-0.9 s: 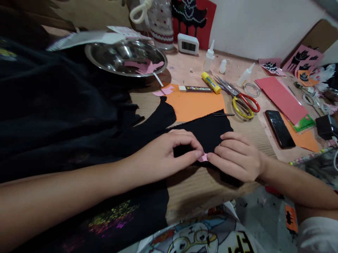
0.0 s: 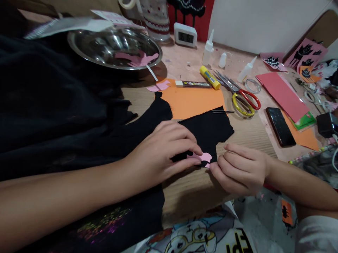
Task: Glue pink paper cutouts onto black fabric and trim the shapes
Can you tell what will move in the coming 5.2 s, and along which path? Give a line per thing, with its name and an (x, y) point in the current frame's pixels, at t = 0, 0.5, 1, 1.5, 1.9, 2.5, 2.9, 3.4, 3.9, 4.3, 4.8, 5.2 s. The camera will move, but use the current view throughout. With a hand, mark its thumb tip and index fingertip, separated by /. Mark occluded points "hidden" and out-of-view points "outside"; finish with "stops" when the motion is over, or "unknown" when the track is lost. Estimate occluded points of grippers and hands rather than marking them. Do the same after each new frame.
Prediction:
black fabric: (200, 128) (200, 129) (199, 129) (199, 129) (199, 129) (198, 127) (198, 126) (199, 127) (199, 128) (196, 132) (194, 130) (194, 131)
left hand: (200, 158)/(200, 157) (203, 165)/(204, 161) (203, 167)/(208, 172) (202, 167)/(209, 171) (203, 165)/(209, 169) (202, 155)/(205, 159) (203, 152)/(203, 158) (200, 151)/(198, 156) (189, 162)/(204, 164) (194, 177)/(201, 177) (198, 167)/(206, 171) (202, 165)/(206, 166)
right hand: (213, 178)/(211, 171) (210, 185)/(210, 174) (209, 182)/(209, 178) (212, 174)/(211, 177) (211, 172)/(211, 178) (200, 159)/(209, 154) (199, 159)/(207, 154) (203, 155)/(204, 153) (221, 162)/(220, 159) (213, 165)/(215, 165) (211, 163)/(213, 168) (212, 154)/(214, 160)

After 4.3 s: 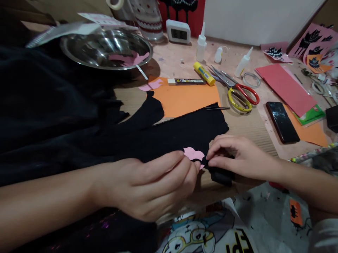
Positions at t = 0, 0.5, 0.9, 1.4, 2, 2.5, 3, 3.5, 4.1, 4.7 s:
pink paper cutout: (194, 154) (197, 154) (197, 154) (197, 155) (200, 156) (200, 155) (200, 155) (199, 155) (194, 155) (202, 147)
black fabric: (185, 129) (183, 128) (184, 129) (183, 128) (183, 128) (184, 127) (183, 128) (183, 126) (192, 139) (191, 118)
left hand: (181, 176)/(191, 176) (187, 166)/(196, 169) (190, 163)/(197, 165) (189, 161)/(194, 161) (192, 159)/(193, 165) (186, 161)/(191, 165) (188, 160)/(190, 164) (193, 161)/(190, 161) (200, 118)/(197, 119) (194, 152)/(198, 150)
right hand: (204, 163)/(206, 163) (203, 161)/(205, 166) (206, 152)/(208, 158) (205, 163)/(208, 166) (207, 162)/(207, 164) (206, 163)/(206, 163) (204, 162)/(203, 165) (219, 172)/(207, 165) (221, 178)/(214, 175) (215, 152)/(214, 150)

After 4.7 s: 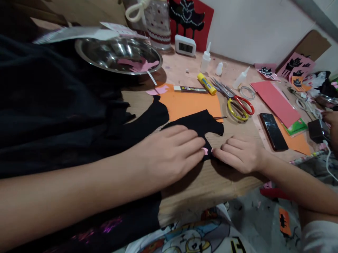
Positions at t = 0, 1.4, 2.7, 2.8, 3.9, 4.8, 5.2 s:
black fabric: (195, 124) (186, 127) stops
left hand: (199, 155)/(201, 154) (190, 154)/(204, 155) (192, 154)/(204, 154) (191, 154)/(204, 154) (195, 158)/(204, 158) (198, 149)/(202, 154) (195, 155)/(202, 157)
right hand: (217, 156)/(215, 155) (211, 154)/(209, 157) (211, 153)/(211, 159) (212, 154)/(209, 158) (213, 157)/(211, 156) (208, 153)/(216, 163) (209, 156)/(215, 161)

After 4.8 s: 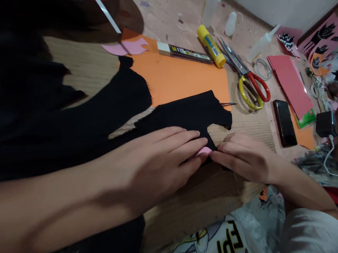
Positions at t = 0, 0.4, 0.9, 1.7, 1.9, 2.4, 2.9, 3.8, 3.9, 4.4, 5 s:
left hand: (200, 155)/(203, 154) (196, 160)/(203, 156) (196, 158)/(198, 159) (195, 158)/(200, 159) (195, 159)/(199, 158) (194, 158)/(203, 156) (194, 157)/(204, 155) (193, 158)/(205, 153) (194, 158)/(205, 153) (194, 159)/(206, 153) (195, 156)/(206, 150)
right hand: (213, 157)/(220, 165) (214, 159)/(219, 162) (213, 158)/(215, 160) (212, 158)/(213, 159) (212, 158)/(211, 159) (220, 160)/(213, 156) (216, 157)/(219, 159) (220, 167)/(207, 153) (222, 169)/(209, 155) (226, 166)/(212, 155) (222, 164)/(211, 153)

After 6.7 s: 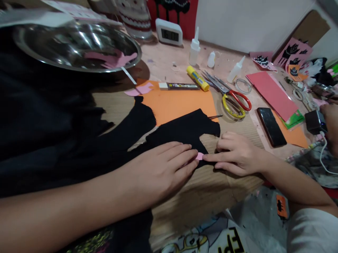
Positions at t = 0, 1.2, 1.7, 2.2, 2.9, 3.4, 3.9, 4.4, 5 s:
white glue bottle with long nozzle and yellow label: (236, 70) (220, 48) (153, 55) (162, 64) (158, 61) stops
left hand: (185, 167)/(201, 161) (193, 168)/(196, 163) (195, 169)/(195, 162) (190, 167)/(196, 162) (185, 168)/(201, 159) (188, 164)/(196, 161) (190, 160)/(196, 158) (191, 161)/(198, 158) (188, 160)/(201, 157)
right hand: (213, 167)/(201, 159) (208, 60)/(209, 59) (138, 68)/(144, 61) (158, 72)/(167, 52) (217, 168)/(201, 159) (214, 165)/(201, 162) (215, 162)/(201, 157) (214, 162)/(200, 157) (213, 164)/(202, 162)

